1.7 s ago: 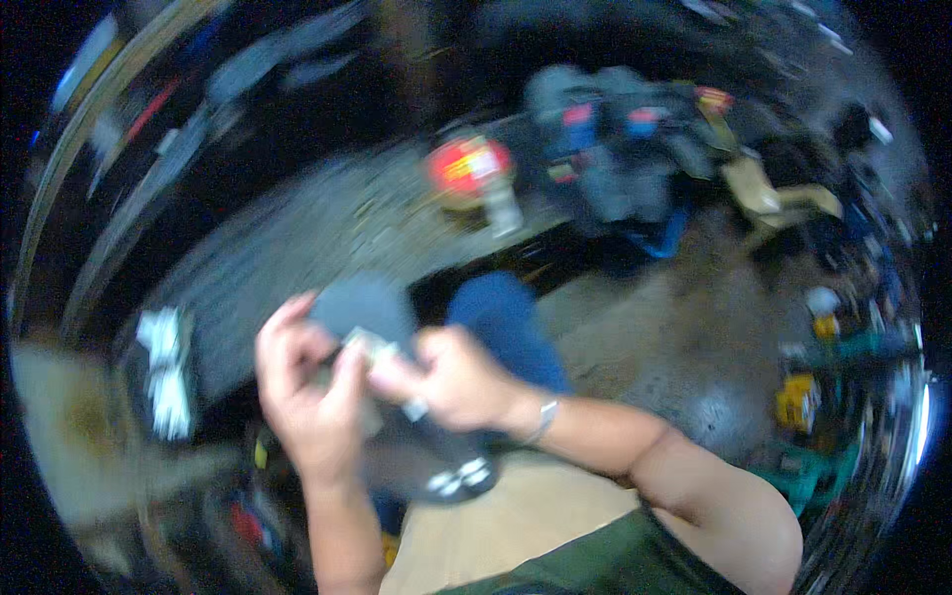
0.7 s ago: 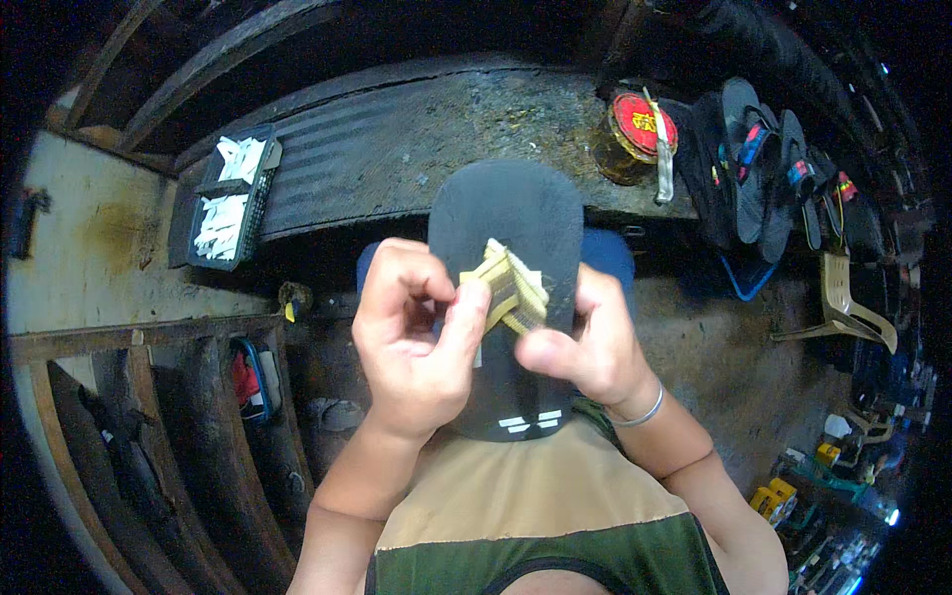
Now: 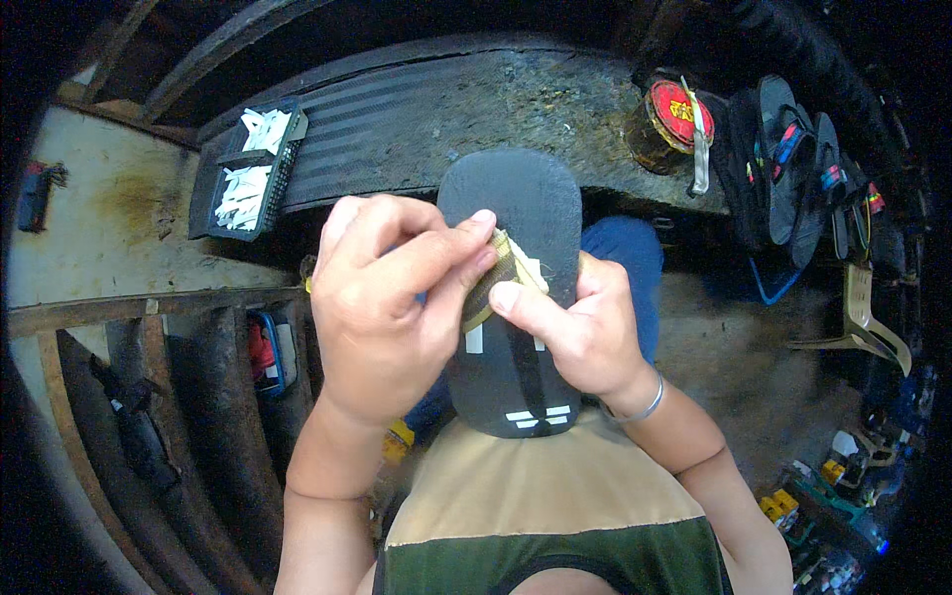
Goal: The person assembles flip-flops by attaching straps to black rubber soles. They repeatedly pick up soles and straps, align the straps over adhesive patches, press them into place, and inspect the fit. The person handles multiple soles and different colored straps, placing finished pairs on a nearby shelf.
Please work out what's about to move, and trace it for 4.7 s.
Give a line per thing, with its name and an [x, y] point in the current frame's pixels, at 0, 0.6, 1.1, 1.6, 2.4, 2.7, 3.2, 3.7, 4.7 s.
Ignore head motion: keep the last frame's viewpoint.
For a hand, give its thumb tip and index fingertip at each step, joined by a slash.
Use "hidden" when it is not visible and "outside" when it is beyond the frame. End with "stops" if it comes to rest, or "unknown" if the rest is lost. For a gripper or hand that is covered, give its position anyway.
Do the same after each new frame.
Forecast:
black flip-flop with cream strap: [510, 293] [496, 300] [454, 319] outside outside [94, 202] hidden hidden hidden
black flip-flop with cream strap: hidden hidden outside outside outside [154, 113] hidden hidden hidden
left hand: [464, 258]/[468, 226] [461, 283]/[453, 263] [382, 239]/[389, 201] [245, 69]/[250, 19] outside [195, 231]/[173, 178] unknown
right hand: [495, 291]/[488, 267] [469, 291]/[462, 282] [424, 322]/[430, 301] [502, 192]/[503, 182] [543, 162]/[541, 155] [564, 151]/[563, 148] [563, 145]/[560, 146] [545, 159]/[543, 153] [602, 30]/[622, 7]

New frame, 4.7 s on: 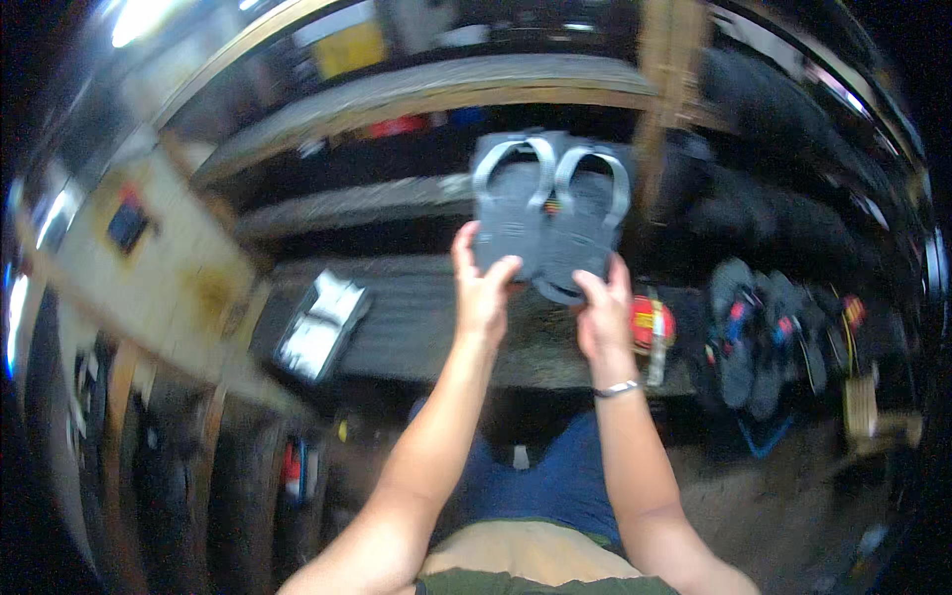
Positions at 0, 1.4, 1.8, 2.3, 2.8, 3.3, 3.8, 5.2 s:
glue can: [649, 327] [649, 327] [649, 327] [649, 327] [649, 327] [647, 340] [631, 343] [644, 330]
red can lid: [652, 320] [652, 320] [652, 320] [652, 320] [652, 320] [656, 329] [641, 312] [619, 300]
glue brush: [657, 342] [657, 342] [657, 342] [657, 342] [674, 290] [664, 342] [654, 353] [668, 348]

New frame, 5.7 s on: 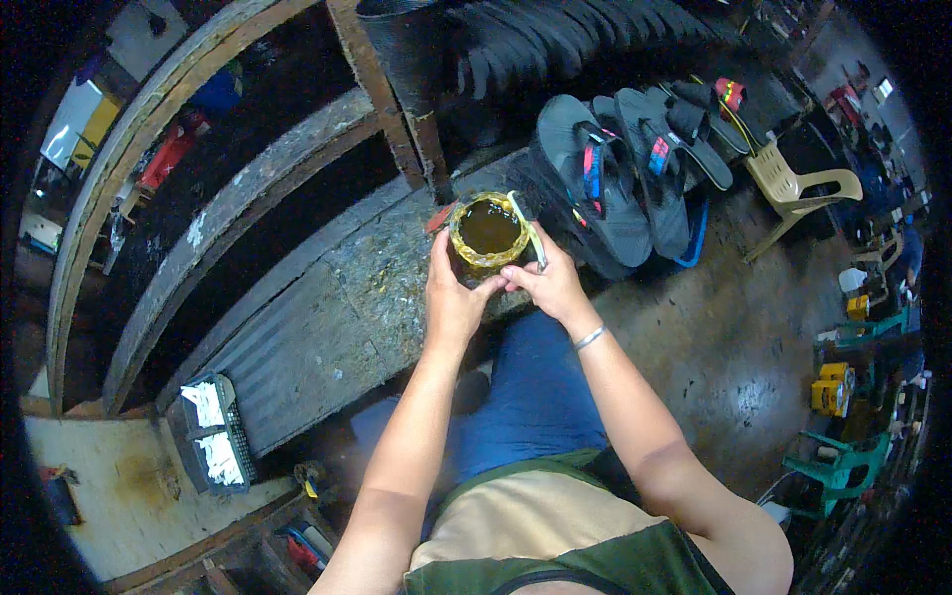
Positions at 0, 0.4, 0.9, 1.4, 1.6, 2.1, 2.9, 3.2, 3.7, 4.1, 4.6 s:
glue brush: [528, 231] [538, 231] [693, 233] [688, 256] [712, 235] [701, 214] [689, 265] [530, 325] [390, 350] [400, 338] [431, 351]
black flip-flop with blue and pink strap: [592, 178] [592, 178] [592, 178] [592, 178] [592, 178] [592, 178] [553, 273] [390, 334] [322, 395] [329, 402] [338, 398]
black flip-flop with blue and pink strap: [654, 170] [654, 170] [654, 170] [654, 170] [655, 154] [648, 145] [640, 142] stops
left hand: [501, 281]/[447, 228] [484, 269]/[450, 211] [360, 338]/[359, 340] [437, 363]/[383, 302] [512, 360]/[419, 248] [529, 314]/[510, 273] [534, 293]/[507, 247] [397, 417]/[328, 356] [303, 438]/[270, 404] [345, 427]/[286, 405] [347, 433]/[287, 404]
right hand: [505, 275]/[525, 218] [503, 266]/[527, 224] [656, 253]/[666, 246] [671, 243]/[676, 241] [690, 218]/[698, 210] [689, 197]/[690, 193] [646, 303]/[648, 238] [436, 390]/[456, 282] [357, 419]/[346, 338] [359, 385]/[365, 365] [399, 384]/[377, 365]

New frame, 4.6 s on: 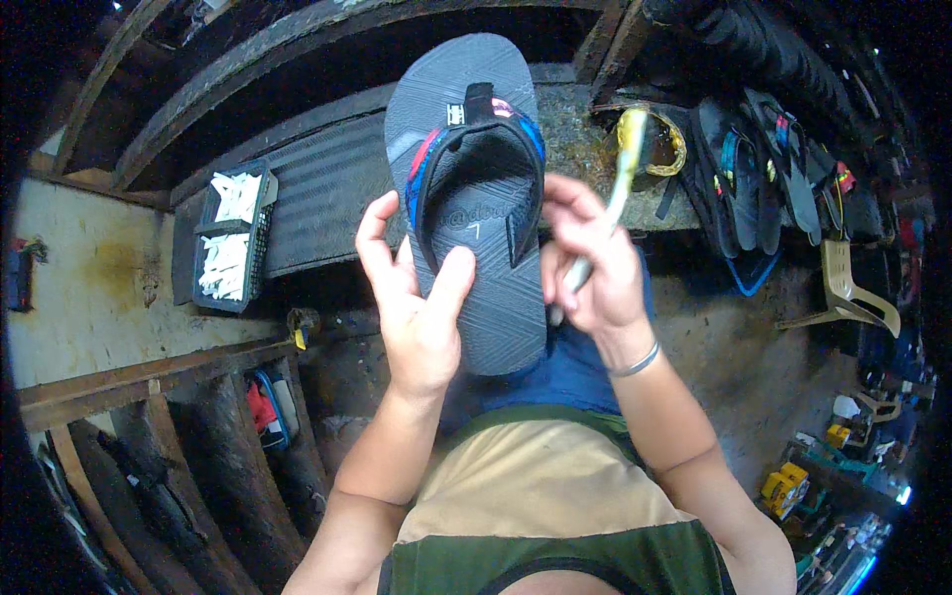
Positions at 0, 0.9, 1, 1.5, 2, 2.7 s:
glue brush: [613, 201] [544, 198] [551, 199] [568, 256] [607, 158] [585, 113]
black flip-flop with blue and pink strap: [472, 205] [444, 210] [447, 210] [435, 228] [432, 253] [441, 259]
left hand: [465, 249]/[391, 190] [392, 226]/[372, 188] [386, 231]/[374, 192] [474, 263]/[399, 179] [452, 314]/[387, 192] [378, 269]/[435, 234]
right hand: [562, 219]/[533, 192] [457, 262]/[497, 174] [457, 263]/[499, 173] [492, 287]/[502, 212] [547, 198]/[551, 157] [519, 146]/[518, 164]

